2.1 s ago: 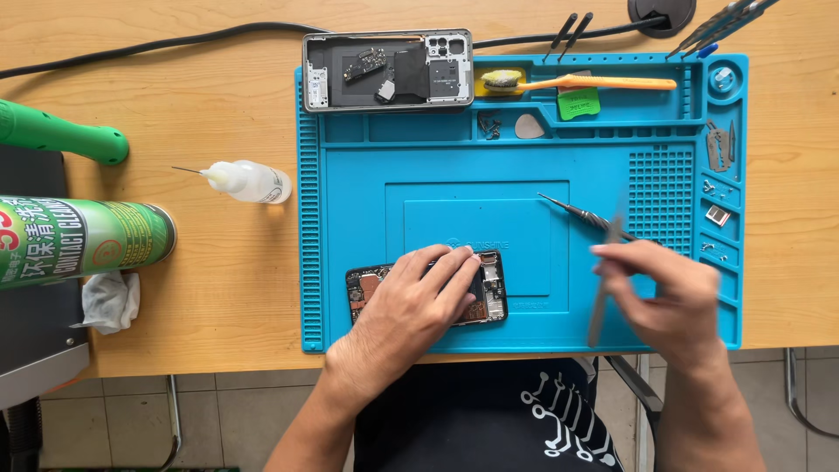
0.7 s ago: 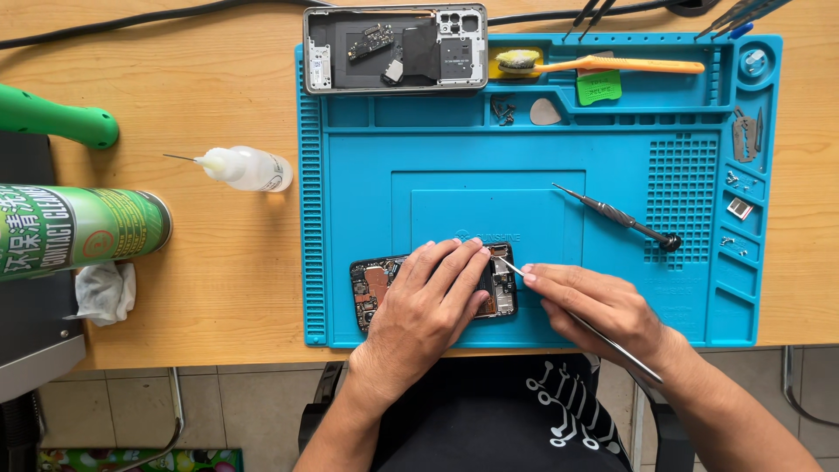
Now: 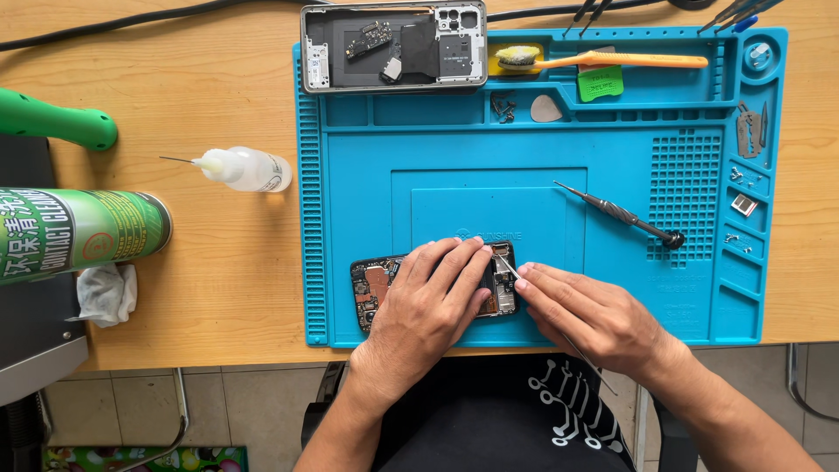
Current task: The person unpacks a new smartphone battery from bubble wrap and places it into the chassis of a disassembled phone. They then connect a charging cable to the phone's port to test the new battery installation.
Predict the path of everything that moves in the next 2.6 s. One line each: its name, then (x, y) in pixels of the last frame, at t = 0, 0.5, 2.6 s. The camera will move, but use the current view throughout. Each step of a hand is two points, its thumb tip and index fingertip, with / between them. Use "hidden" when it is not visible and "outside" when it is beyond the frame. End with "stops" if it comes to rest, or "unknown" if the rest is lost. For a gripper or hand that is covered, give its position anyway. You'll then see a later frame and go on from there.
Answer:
metal tweezers: (551, 312) (571, 323) (554, 250)
left hand: (488, 294)/(490, 258) (487, 293)/(492, 257) (498, 345)/(496, 258)
right hand: (533, 313)/(519, 296) (545, 311)/(527, 290) outside

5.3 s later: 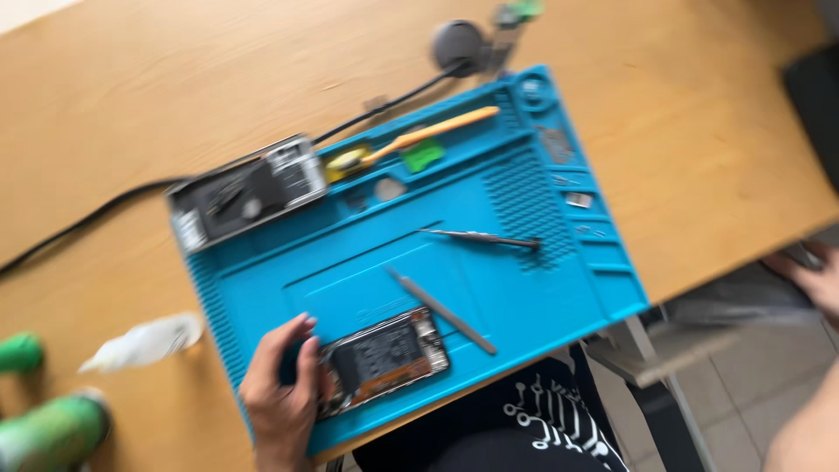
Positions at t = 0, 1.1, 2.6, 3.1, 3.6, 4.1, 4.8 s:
clear plastic bag: hidden (467, 341) (583, 389) (547, 421) (549, 430) (538, 440) (594, 400)
black bubble wrap sleeve: hidden (465, 362) (570, 399) (595, 334) (614, 282) (437, 304) (437, 304)
left hand: (313, 348)/(307, 326) (437, 408)/(417, 347) outside/(528, 409) outside/(547, 396) outside/(530, 448) outside/(517, 466) (565, 464)/(593, 436)

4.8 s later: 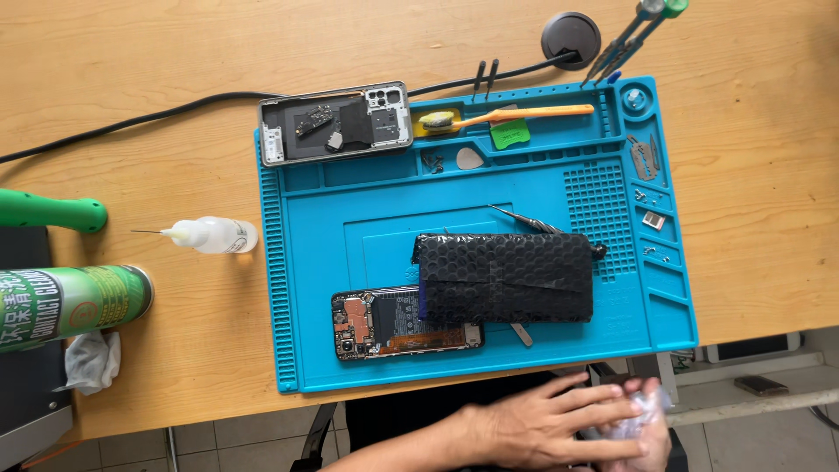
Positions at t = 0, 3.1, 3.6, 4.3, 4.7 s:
black bubble wrap sleeve: (505, 278) (609, 379) (604, 381) (567, 407) (574, 396)
left hand: (597, 469)/(636, 450) (571, 444)/(587, 417) (556, 431)/(560, 430) (539, 429)/(538, 415) (524, 404)/(538, 359)

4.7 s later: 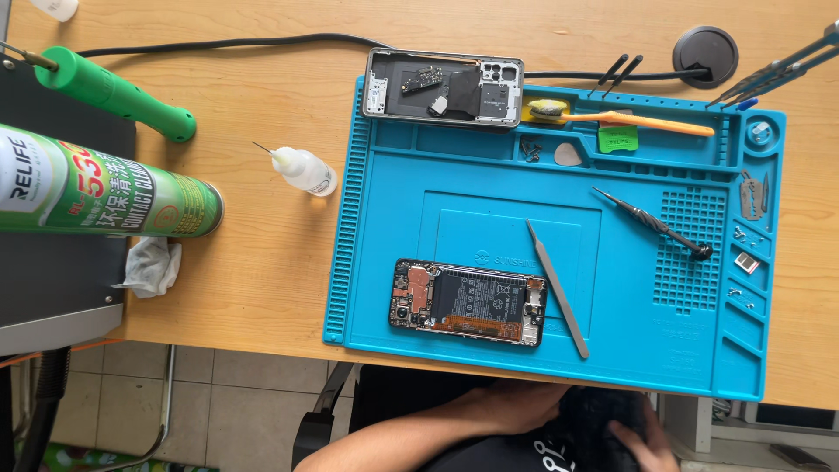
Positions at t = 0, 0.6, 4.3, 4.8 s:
black bubble wrap sleeve: (600, 422) (582, 429) hidden hidden
red padded pouch: hidden hidden (362, 421) (390, 250)
left hand: (560, 417)/(584, 375) (583, 401)/(593, 368) (328, 432)/(331, 407) (346, 275)/(329, 235)
right hand: (616, 427)/(635, 400) (604, 440)/(630, 410) unknown

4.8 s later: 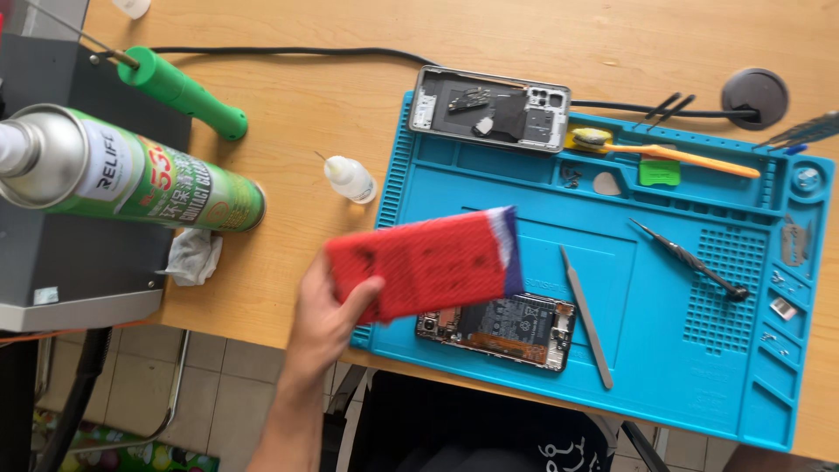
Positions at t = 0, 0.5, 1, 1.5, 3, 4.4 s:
red padded pouch: (423, 265) (619, 225) (635, 221) (625, 246) (609, 251) (763, 254)
replacement phone screen: hidden hidden hidden hidden (578, 233) (451, 236)
left hand: (380, 286)/(366, 245) (580, 241)/(579, 194) (594, 271)/(602, 186) (581, 260)/(600, 218) (583, 263)/(567, 253) (384, 221)/(387, 197)

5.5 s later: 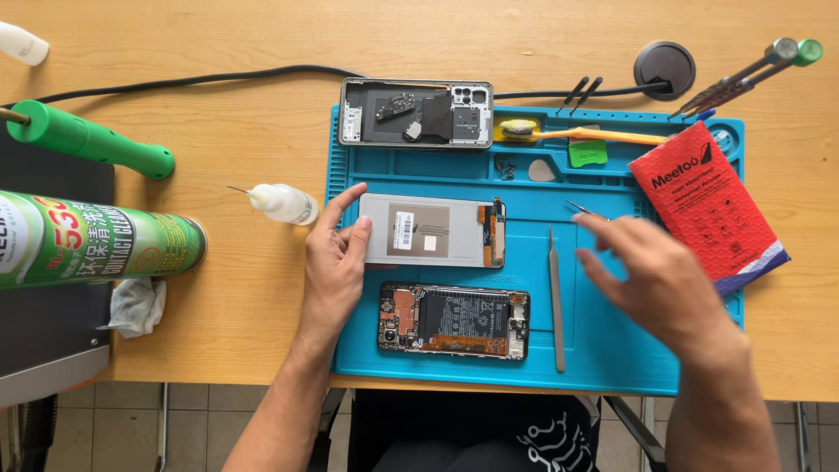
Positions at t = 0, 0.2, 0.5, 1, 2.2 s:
red padded pouch: (707, 207) (697, 210) (705, 207) (617, 349) hidden
replacement phone screen: (430, 232) (438, 234) (451, 239) stops
left hand: (369, 225)/(369, 196) (405, 235)/(374, 197) (425, 245)/(384, 221) (557, 318)/(572, 330) (254, 355)/(255, 357)
right hand: (591, 257)/(589, 224) (675, 233)/(727, 161) (682, 238)/(740, 160) (608, 372)/(660, 325) (834, 356)/(807, 307)

